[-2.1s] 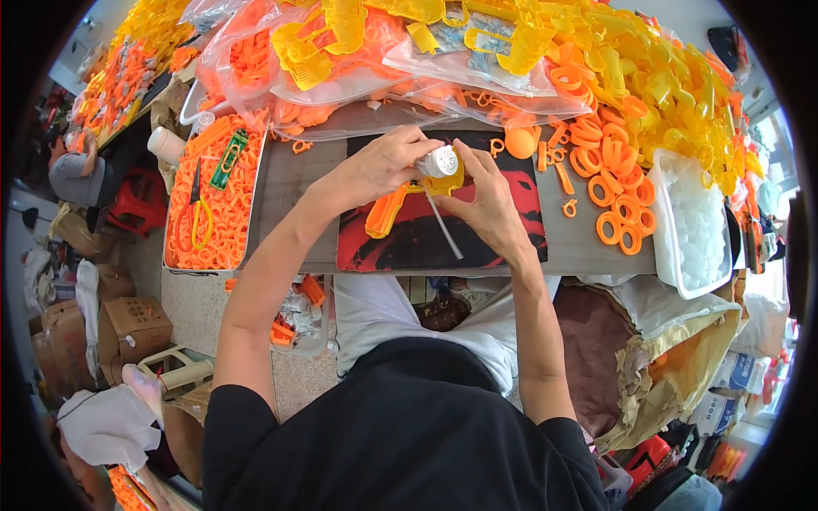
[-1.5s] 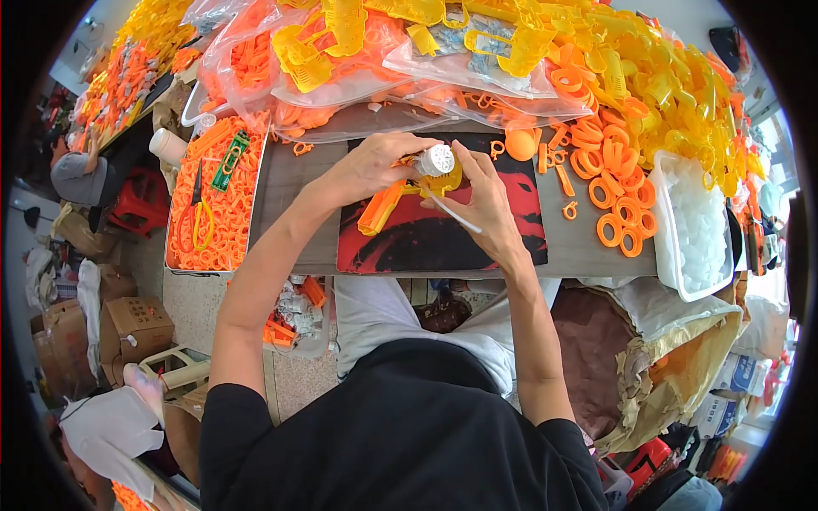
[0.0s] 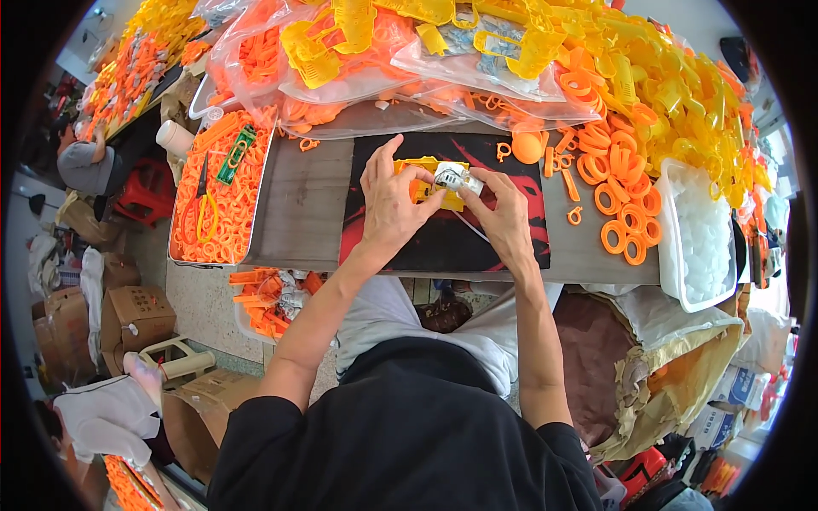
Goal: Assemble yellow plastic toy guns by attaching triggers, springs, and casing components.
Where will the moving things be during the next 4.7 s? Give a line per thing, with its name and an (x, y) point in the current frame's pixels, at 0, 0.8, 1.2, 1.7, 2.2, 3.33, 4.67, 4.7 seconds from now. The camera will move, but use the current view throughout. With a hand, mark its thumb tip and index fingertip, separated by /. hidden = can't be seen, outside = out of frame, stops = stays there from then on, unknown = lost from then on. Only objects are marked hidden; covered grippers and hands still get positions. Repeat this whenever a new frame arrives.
yellow toy gun with orange grip and white mechanism: (435, 183) (438, 188) (444, 188) (427, 194) (427, 200) (424, 193) (434, 193) (433, 193)
left hand: (436, 191)/(426, 182) (438, 191)/(434, 185) (437, 191)/(438, 181) (430, 189)/(434, 151) (425, 196)/(437, 159) (425, 190)/(443, 159) stops
right hand: (462, 192)/(472, 171) (454, 193)/(465, 169) (456, 193)/(466, 169) (455, 223)/(472, 197) (427, 264)/(429, 252) (442, 217)/(459, 152) (499, 143)/(505, 133) (499, 145)/(505, 135)

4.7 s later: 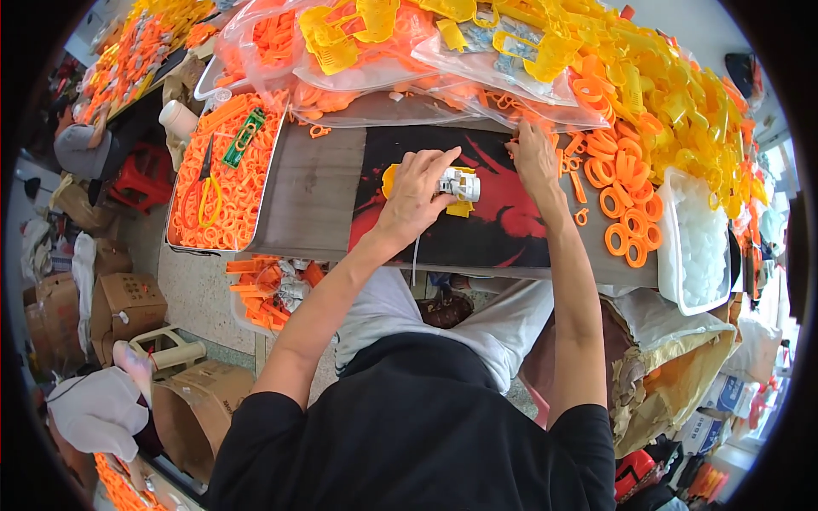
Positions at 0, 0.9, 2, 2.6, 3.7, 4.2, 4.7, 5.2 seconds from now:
yellow toy gun with orange grip and white mechanism: (447, 188) (438, 188) (432, 185) (317, 134) stops
orange ring trigger: (513, 148) (428, 216) hidden (321, 148) stops
yellow gun casing half: hidden hidden hidden hidden hidden (616, 30) (443, 169) (442, 166)
left hand: (452, 201)/(458, 150) (422, 195)/(415, 187) (438, 220)/(444, 179) (389, 161)/(396, 136) (430, 188)/(440, 170) (442, 182)/(449, 164) (354, 279)/(354, 278) (302, 289)/(308, 268)
right hand: (508, 144)/(514, 135) (432, 231)/(436, 216) (501, 208)/(501, 190) (508, 195)/(508, 181) (611, 69)/(622, 51) (642, 34)/(639, 29) (450, 215)/(437, 189) (450, 210)/(439, 183)

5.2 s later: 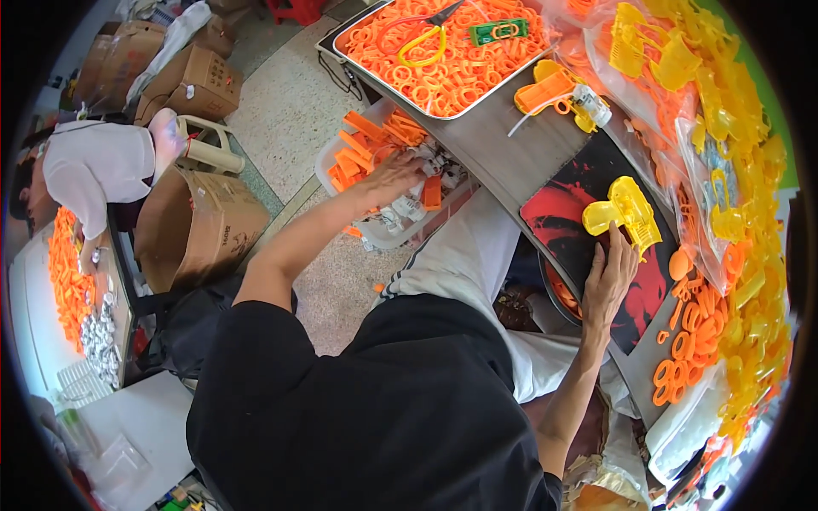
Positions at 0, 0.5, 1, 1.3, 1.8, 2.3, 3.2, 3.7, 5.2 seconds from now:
yellow gun casing half: (626, 212) (630, 215) (630, 215) (630, 215) (634, 221) (608, 199) (625, 212) (628, 212) (635, 218)
white motor mechanism: hidden (435, 152) (628, 303) (650, 352) (700, 384) (662, 287) (649, 274) (650, 281) (650, 282)
orange battery grip: hidden (477, 197) (543, 234) (587, 261) (656, 313) (670, 303) (668, 292) (671, 291) (671, 285)
left hand: (406, 189)/(427, 176) (429, 169)/(417, 126) (549, 296)/(580, 282) (617, 284)/(634, 269) (657, 238)/(666, 213) (620, 196)/(620, 173) (625, 201)/(640, 193) (624, 203)/(642, 195) (626, 209)/(646, 202)
right hand: (602, 248)/(615, 221) (539, 244)/(544, 223) (613, 265)/(599, 248) (620, 301)/(589, 303) (674, 366)/(662, 359) (633, 242)/(627, 240) (624, 238)/(623, 245) stops

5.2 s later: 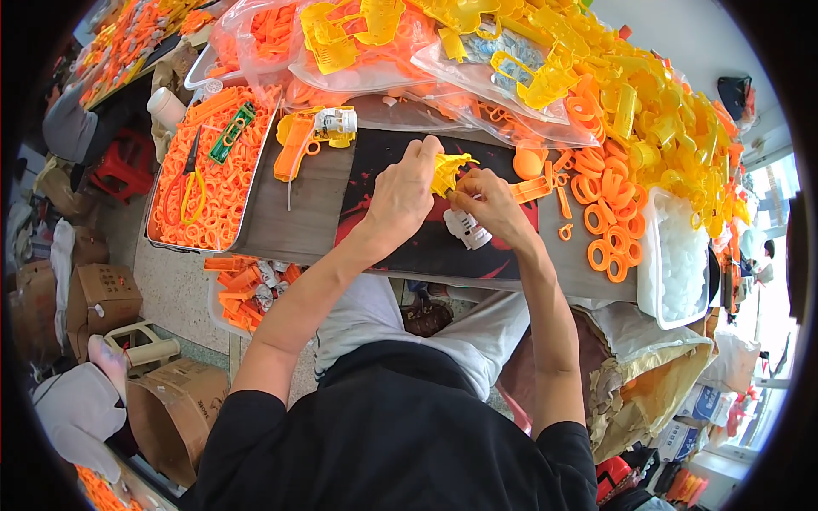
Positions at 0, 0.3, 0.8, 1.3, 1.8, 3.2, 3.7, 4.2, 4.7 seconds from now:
yellow gun casing half: (446, 171) (450, 172) (416, 189) (425, 175) (426, 177) (424, 175) (424, 175) (419, 175) (417, 178)
white motor mechanism: (467, 227) (467, 230) (458, 238) (427, 225) (427, 225) (423, 223) (422, 220) (451, 187) hidden
orange battery grip: (529, 190) (532, 189) (527, 192) (505, 198) (513, 174) (395, 200) (392, 191) (402, 186) (401, 184)
left hand: (424, 175)/(434, 155) (427, 178)/(438, 157) (408, 186)/(408, 165) (419, 190)/(413, 186) (421, 191)/(410, 190) (393, 211)/(402, 178) (396, 216)/(404, 179) (403, 201)/(402, 177) (404, 203)/(403, 190)
right hand: (453, 199)/(457, 203) (454, 198)/(460, 199) (437, 201)/(447, 202) (511, 186)/(513, 158) (526, 190)/(532, 160) (425, 238)/(450, 229) (426, 218)/(447, 217) (440, 181)/(437, 167) (429, 174)/(425, 163)

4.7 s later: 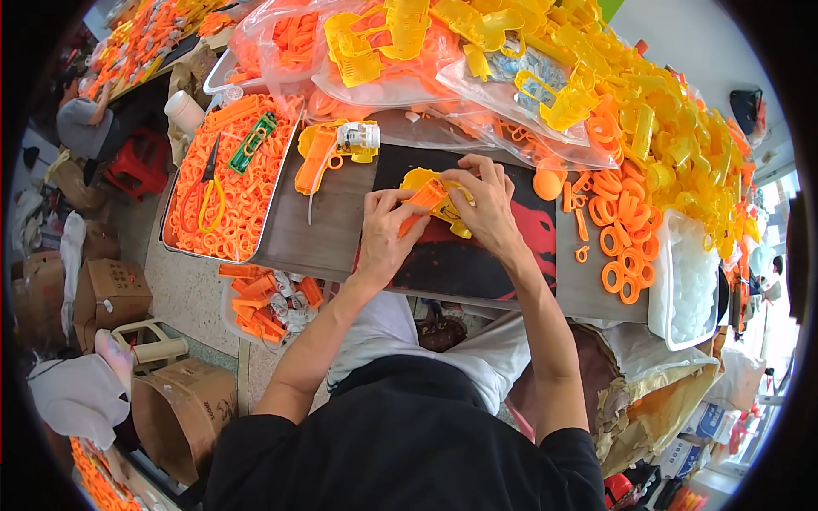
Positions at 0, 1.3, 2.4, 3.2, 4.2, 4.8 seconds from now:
yellow gun casing half: (438, 197) (442, 196) (455, 210) (458, 202) (457, 212) (465, 205)
white motor mechanism: hidden (470, 219) (483, 204) (444, 178) (456, 190) (468, 187)
orange battery grip: (422, 202) (423, 199) (412, 223) (403, 226) (398, 230) (411, 224)
left hand: (424, 221)/(424, 208) (422, 216)/(423, 205) (458, 188)/(445, 184) (447, 196)/(450, 163) (447, 202)/(461, 170) (455, 201)/(474, 178)
right hand: (450, 193)/(446, 181) (463, 219)/(469, 196) (480, 229)/(491, 203) (454, 216)/(460, 211) (452, 236)/(482, 183) (459, 229)/(498, 169)

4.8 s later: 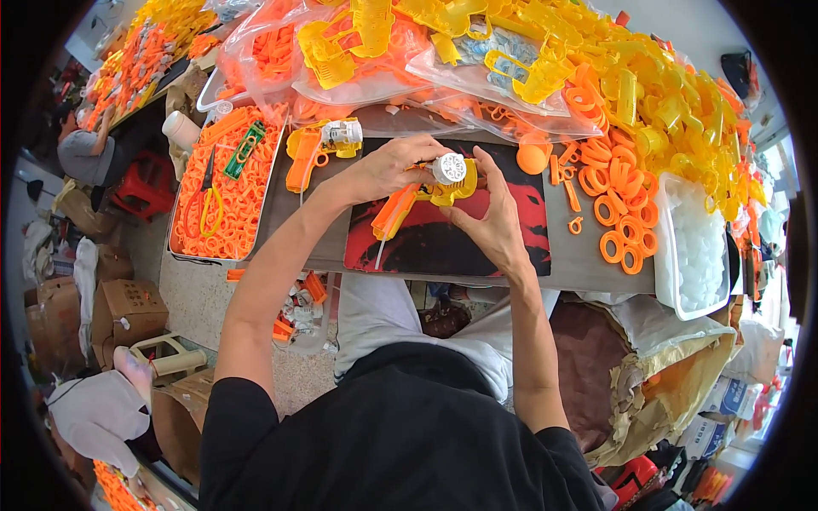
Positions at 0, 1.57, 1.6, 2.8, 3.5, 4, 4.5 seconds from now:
yellow gun casing half: (447, 187) (444, 196) (444, 196) (443, 199) (443, 197) (447, 199) (429, 193)
white motor mechanism: (447, 169) (459, 190) (458, 190) (459, 188) (456, 185) (455, 187) (468, 196)
orange battery grip: (396, 210) (410, 218) (409, 218) (405, 226) (410, 221) hidden hidden
orange ring trigger: (575, 225) (486, 229) (483, 228) (424, 208) (430, 213) hidden hidden
left hand: (437, 183)/(454, 159) (425, 203)/(415, 183) (425, 203)/(415, 183) (432, 199)/(417, 188) (422, 192)/(433, 188) (430, 212)/(442, 202) (445, 190)/(455, 181)
right hand: (444, 211)/(476, 148) (484, 244)/(487, 240) (480, 244)/(484, 238) (431, 241)/(428, 214) (464, 200)/(468, 172) (457, 196)/(465, 172) (456, 201)/(467, 175)

